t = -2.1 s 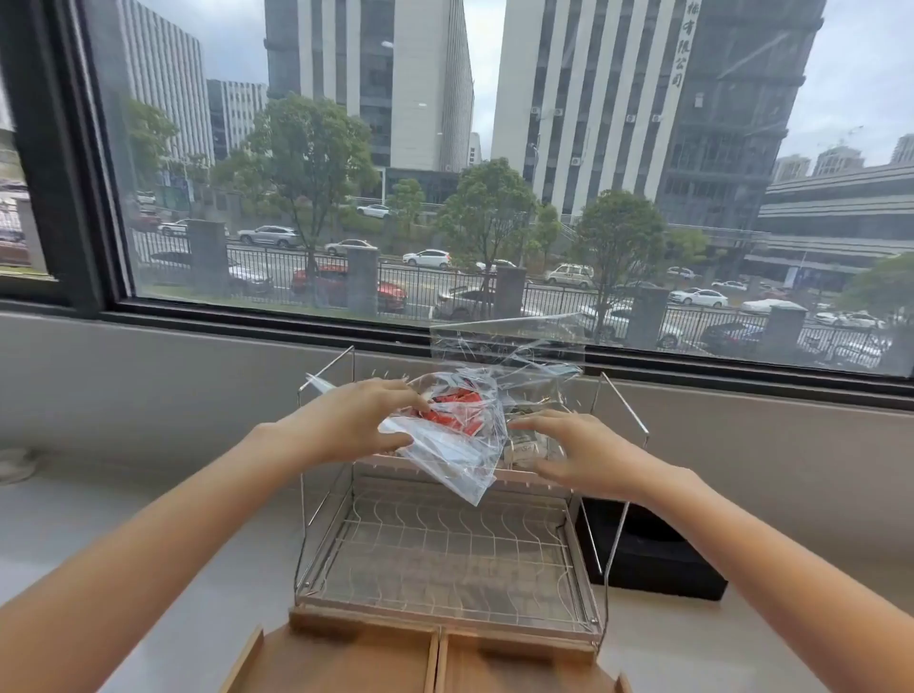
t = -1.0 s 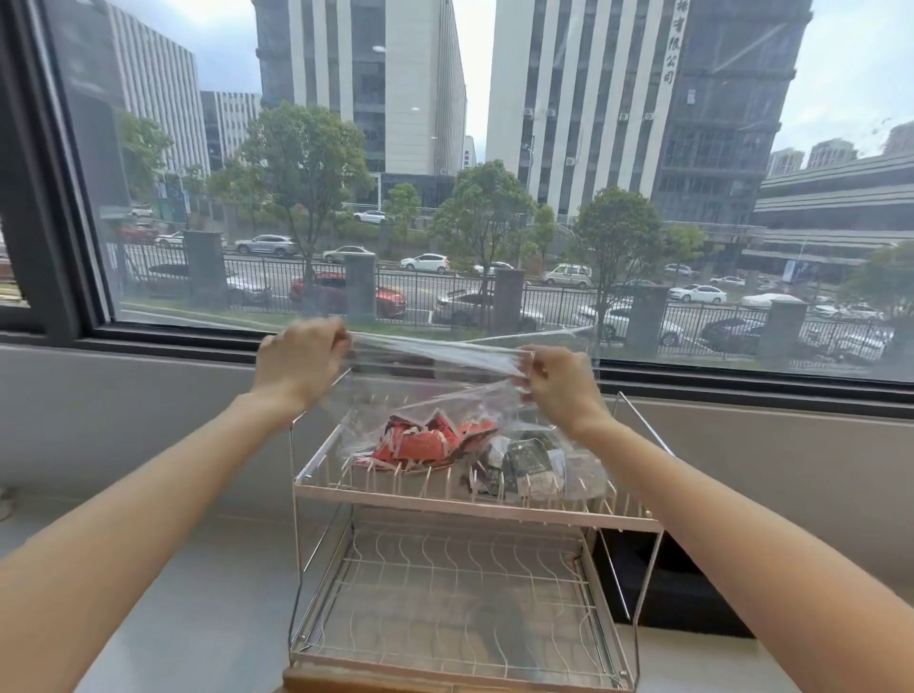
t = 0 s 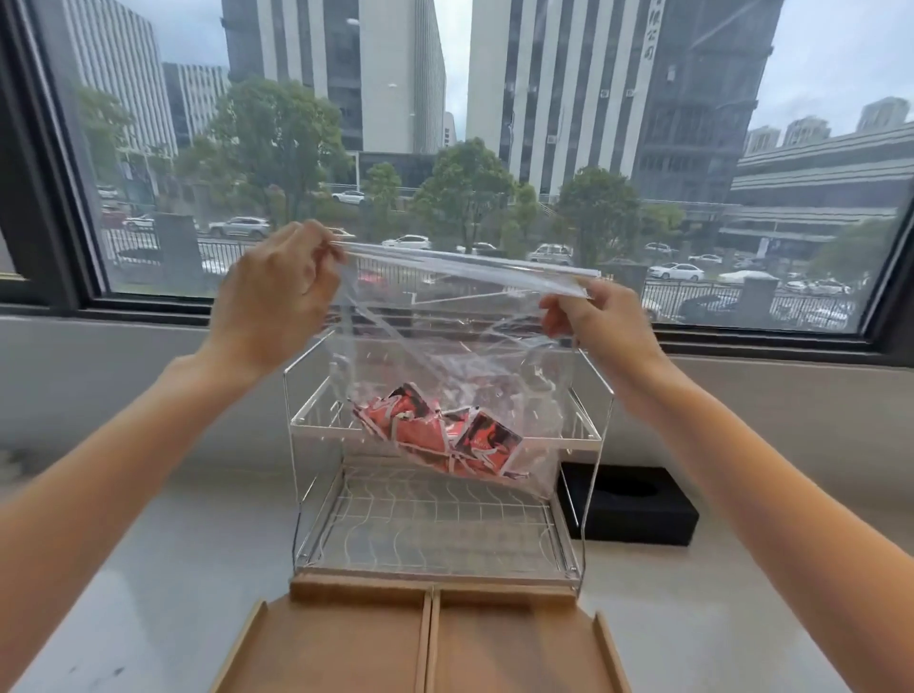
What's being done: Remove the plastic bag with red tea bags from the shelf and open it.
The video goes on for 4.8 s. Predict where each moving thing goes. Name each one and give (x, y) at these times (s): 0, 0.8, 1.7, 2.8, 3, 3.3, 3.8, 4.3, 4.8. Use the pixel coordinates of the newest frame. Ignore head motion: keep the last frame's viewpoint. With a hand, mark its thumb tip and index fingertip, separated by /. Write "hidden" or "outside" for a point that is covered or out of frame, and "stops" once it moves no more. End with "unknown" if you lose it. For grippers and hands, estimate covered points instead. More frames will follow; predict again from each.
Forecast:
clear plastic bag for red tea bags: (454, 372) (462, 647) (468, 672) outside outside outside outside (466, 686) (463, 666)
bunch of red tea bags: (443, 433) outside outside outside stops
left hand: (327, 248)/(336, 248) (388, 545)/(385, 537) (382, 576)/(391, 575) (422, 611)/(419, 608) (425, 615)/(424, 605) (428, 619)/(432, 601) (431, 631)/(421, 606) (402, 595)/(402, 606) (387, 589)/(387, 605)
right hand: (558, 295)/(544, 305) (567, 582)/(558, 569) (474, 538)/(472, 565) (417, 618)/(417, 633) (432, 585)/(422, 633) (419, 624)/(416, 626) (421, 640)/(431, 643) (460, 512)/(454, 511) (499, 528)/(486, 535)

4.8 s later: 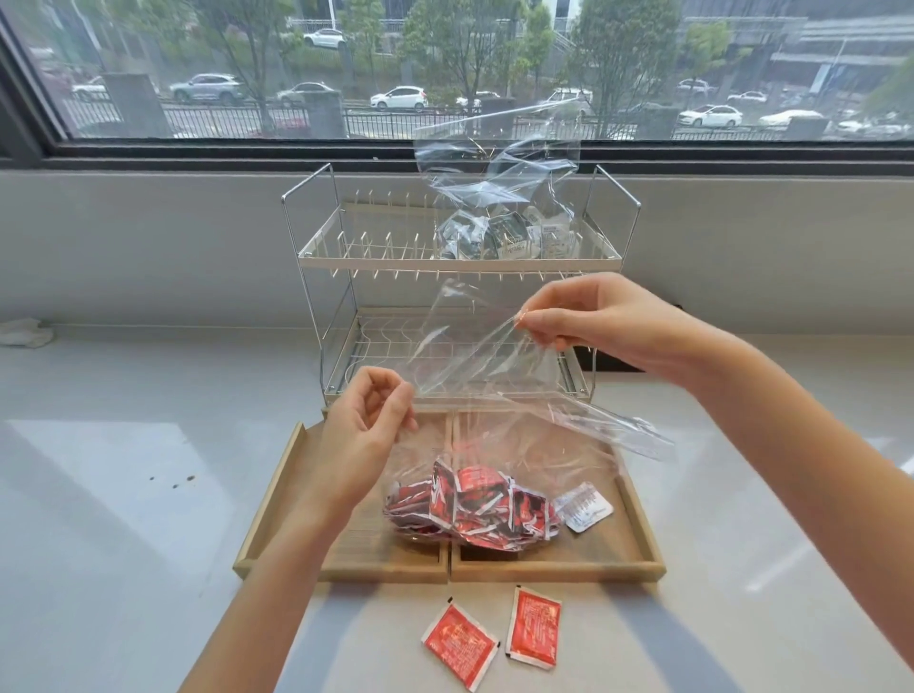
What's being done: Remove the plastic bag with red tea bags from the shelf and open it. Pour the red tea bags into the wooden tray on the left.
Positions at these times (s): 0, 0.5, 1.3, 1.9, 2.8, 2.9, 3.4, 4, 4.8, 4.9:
clear plastic bag for red tea bags: (486, 436) (497, 426) (501, 412) (502, 424) (495, 535) (490, 499) (439, 422) (391, 468) (382, 441) (380, 428)
bunch of red tea bags: (470, 509) (472, 507) (473, 504) (468, 507) (469, 513) (464, 508) (447, 491) (404, 518) (395, 459) (388, 444)
left hand: (410, 382)/(411, 393) (401, 375)/(406, 383) (383, 360)/(392, 364) (420, 403)/(409, 373) unknown
right hand: (517, 321)/(505, 327) (566, 343)/(562, 352) (625, 282)/(612, 290) (557, 534)/(561, 481) (529, 522)/(531, 497) (519, 513)/(525, 498) (515, 451)/(518, 474) (456, 464)/(461, 471) (453, 417)/(448, 429) (456, 406)/(450, 415)

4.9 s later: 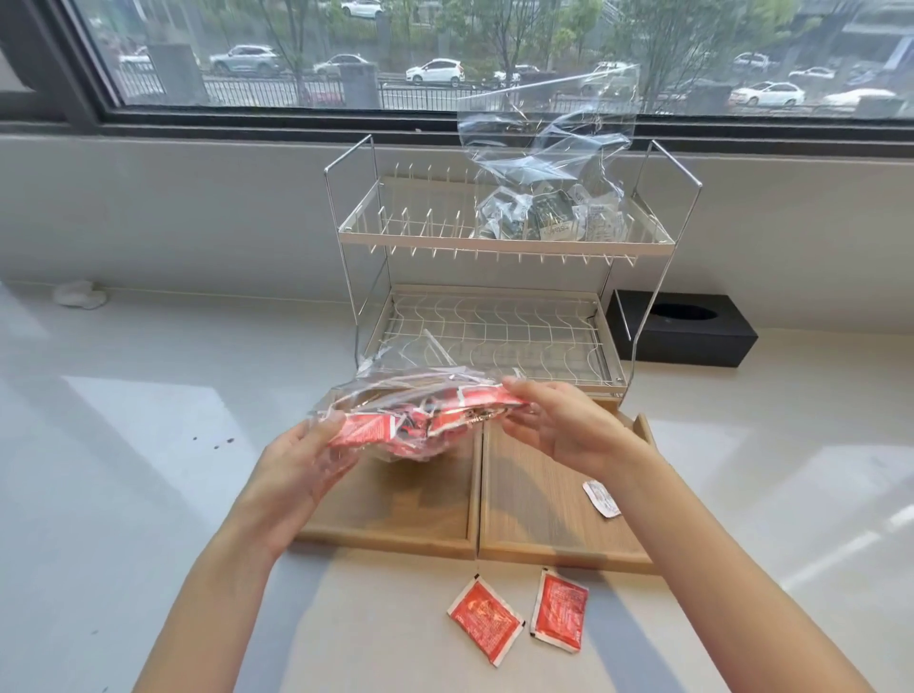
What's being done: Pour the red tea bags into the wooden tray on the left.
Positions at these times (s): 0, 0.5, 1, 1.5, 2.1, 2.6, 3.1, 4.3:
clear plastic bag for red tea bags: (418, 404) (416, 398) (414, 370) (409, 343) (441, 261) (490, 387) (485, 471) (492, 437)
bunch of red tea bags: (421, 421) (422, 414) (419, 412) (407, 441) (414, 467) stops
left hand: (347, 417)/(363, 411) (324, 387)/(309, 373) (320, 345)/(324, 327) (276, 257)/(298, 286) (297, 228)/(311, 188) (390, 428)/(401, 413) (394, 494)/(394, 488) (399, 411)/(406, 384)
right hand: (495, 387)/(489, 396) (502, 349)/(501, 356) (524, 308)/(505, 305) (537, 237)/(520, 217) (605, 207)/(596, 158) (604, 427)/(609, 409) (602, 514)/(602, 504) (594, 400)/(581, 384)

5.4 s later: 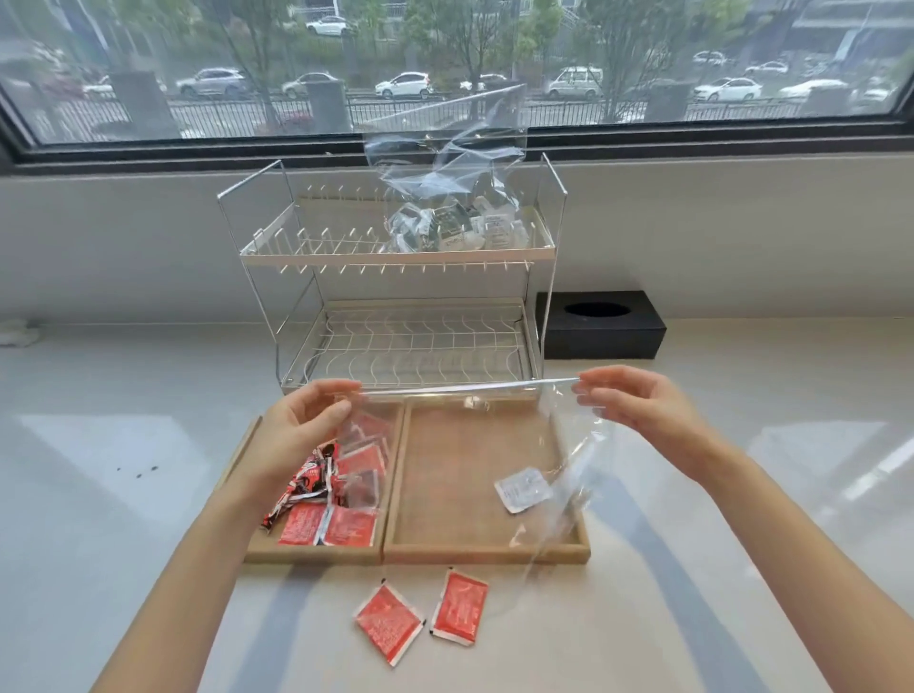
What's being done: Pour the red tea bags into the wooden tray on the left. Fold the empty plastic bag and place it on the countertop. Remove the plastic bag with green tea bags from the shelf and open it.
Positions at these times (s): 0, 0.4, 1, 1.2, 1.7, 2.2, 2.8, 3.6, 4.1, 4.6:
clear plastic bag for red tea bags: (471, 464) (567, 426) (681, 315) (704, 309) (657, 420) (642, 408) (628, 402) stops
clear plastic bag for green tea bags: (450, 174) (450, 174) (450, 174) (450, 174) (450, 174) (450, 174) (450, 174) (450, 174) (444, 183) (443, 195)
bunch of green tea bags: (456, 227) (456, 227) (456, 227) (456, 227) (456, 227) (456, 227) (456, 227) (456, 227) (444, 233) (446, 245)
left hand: (350, 404)/(364, 386) (443, 388)/(458, 368) (588, 276)/(588, 267) (612, 334)/(607, 331) (595, 465)/(599, 463) (604, 470)/(586, 440) (598, 384)/(580, 337) (439, 217)/(425, 168) (403, 188)/(366, 171) (413, 212)/(390, 213)
right hand: (588, 390)/(575, 377) (699, 371)/(694, 360) (846, 268)/(838, 268) (847, 336)/(840, 327) (772, 476)/(756, 471) (736, 468)/(724, 446) (684, 384)/(678, 345) (530, 215)/(533, 166) (473, 200)/(499, 167) (475, 209)/(493, 191)

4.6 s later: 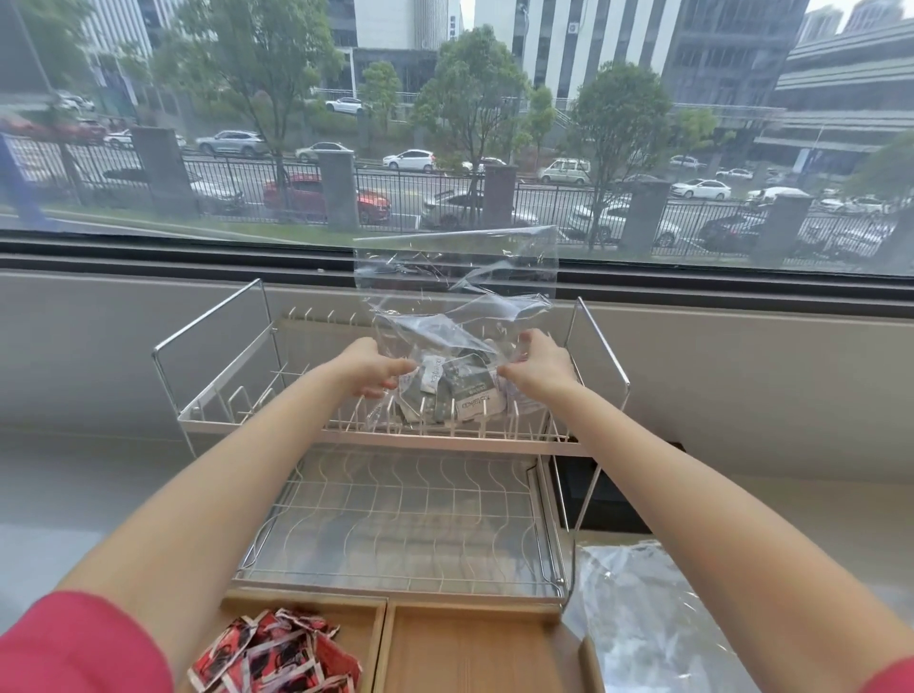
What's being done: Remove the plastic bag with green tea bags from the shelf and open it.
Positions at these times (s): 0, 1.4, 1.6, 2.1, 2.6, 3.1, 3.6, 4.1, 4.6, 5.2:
clear plastic bag for green tea bags: (454, 329) (419, 632) (432, 671) outside outside outside outside outside outside outside
bunch of green tea bags: (454, 390) outside outside outside outside outside outside outside outside outside
left hand: (419, 364)/(389, 354) (290, 691)/(301, 642) outside/(300, 665) outside/(331, 687) outside outside outside outside outside outside
right hand: (496, 362)/(517, 337) outside/(516, 648) outside outside (396, 585)/(390, 602) outside (411, 596)/(407, 635) (474, 687)/outside (527, 617)/(509, 613) outside/(600, 652)

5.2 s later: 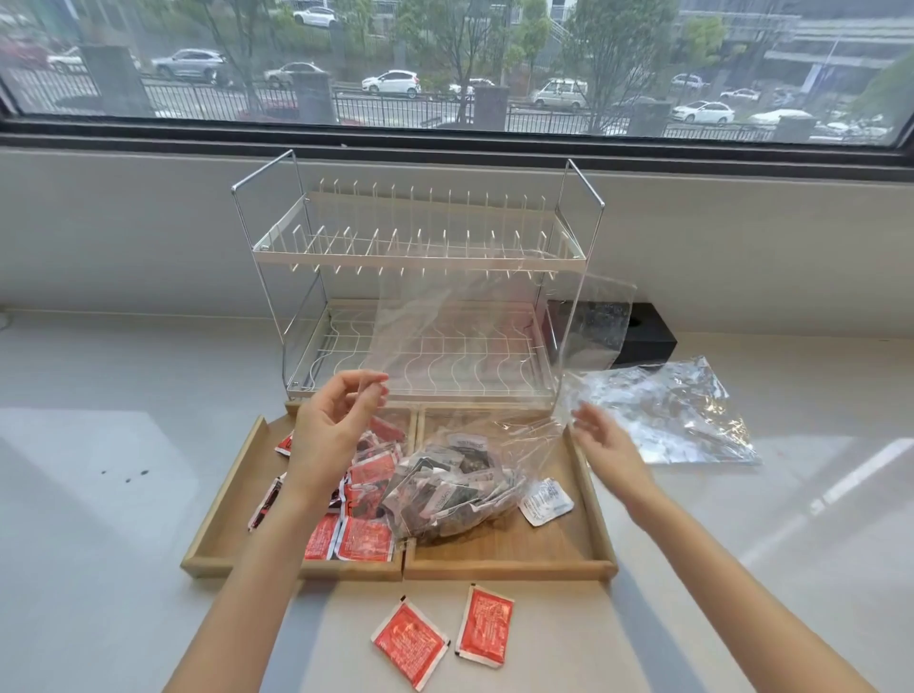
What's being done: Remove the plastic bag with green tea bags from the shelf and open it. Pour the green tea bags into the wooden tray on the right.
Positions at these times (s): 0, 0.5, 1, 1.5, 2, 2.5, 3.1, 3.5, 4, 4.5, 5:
clear plastic bag for green tea bags: (478, 414) (472, 413) (472, 430) (487, 430) (520, 496) (526, 477) (528, 443) (527, 430) (523, 424) (526, 419) (522, 307)
bunch of green tea bags: (454, 486) (457, 480) (458, 492) (495, 504) (535, 531) (528, 494) (523, 464) (519, 455) (520, 455) (520, 460) (526, 476)
left hand: (382, 385)/(391, 375) (419, 501)/(390, 451) (416, 516)/(401, 476) (442, 500)/(430, 474) (469, 525)/(446, 499) (455, 497)/(464, 479) (442, 437)/(456, 420) (435, 408)/(453, 396) (456, 408)/(440, 360) (414, 355)/(433, 369) (396, 207)/(417, 238)
right hand: (573, 431)/(577, 401) (510, 486)/(504, 462) (508, 518)/(509, 479) (558, 486)/(561, 491) (609, 502)/(602, 498) (608, 462)/(601, 454) (636, 409)/(618, 416) (649, 383)/(631, 377) (651, 381)/(628, 364) (652, 357)/(642, 369) (703, 194)/(679, 226)

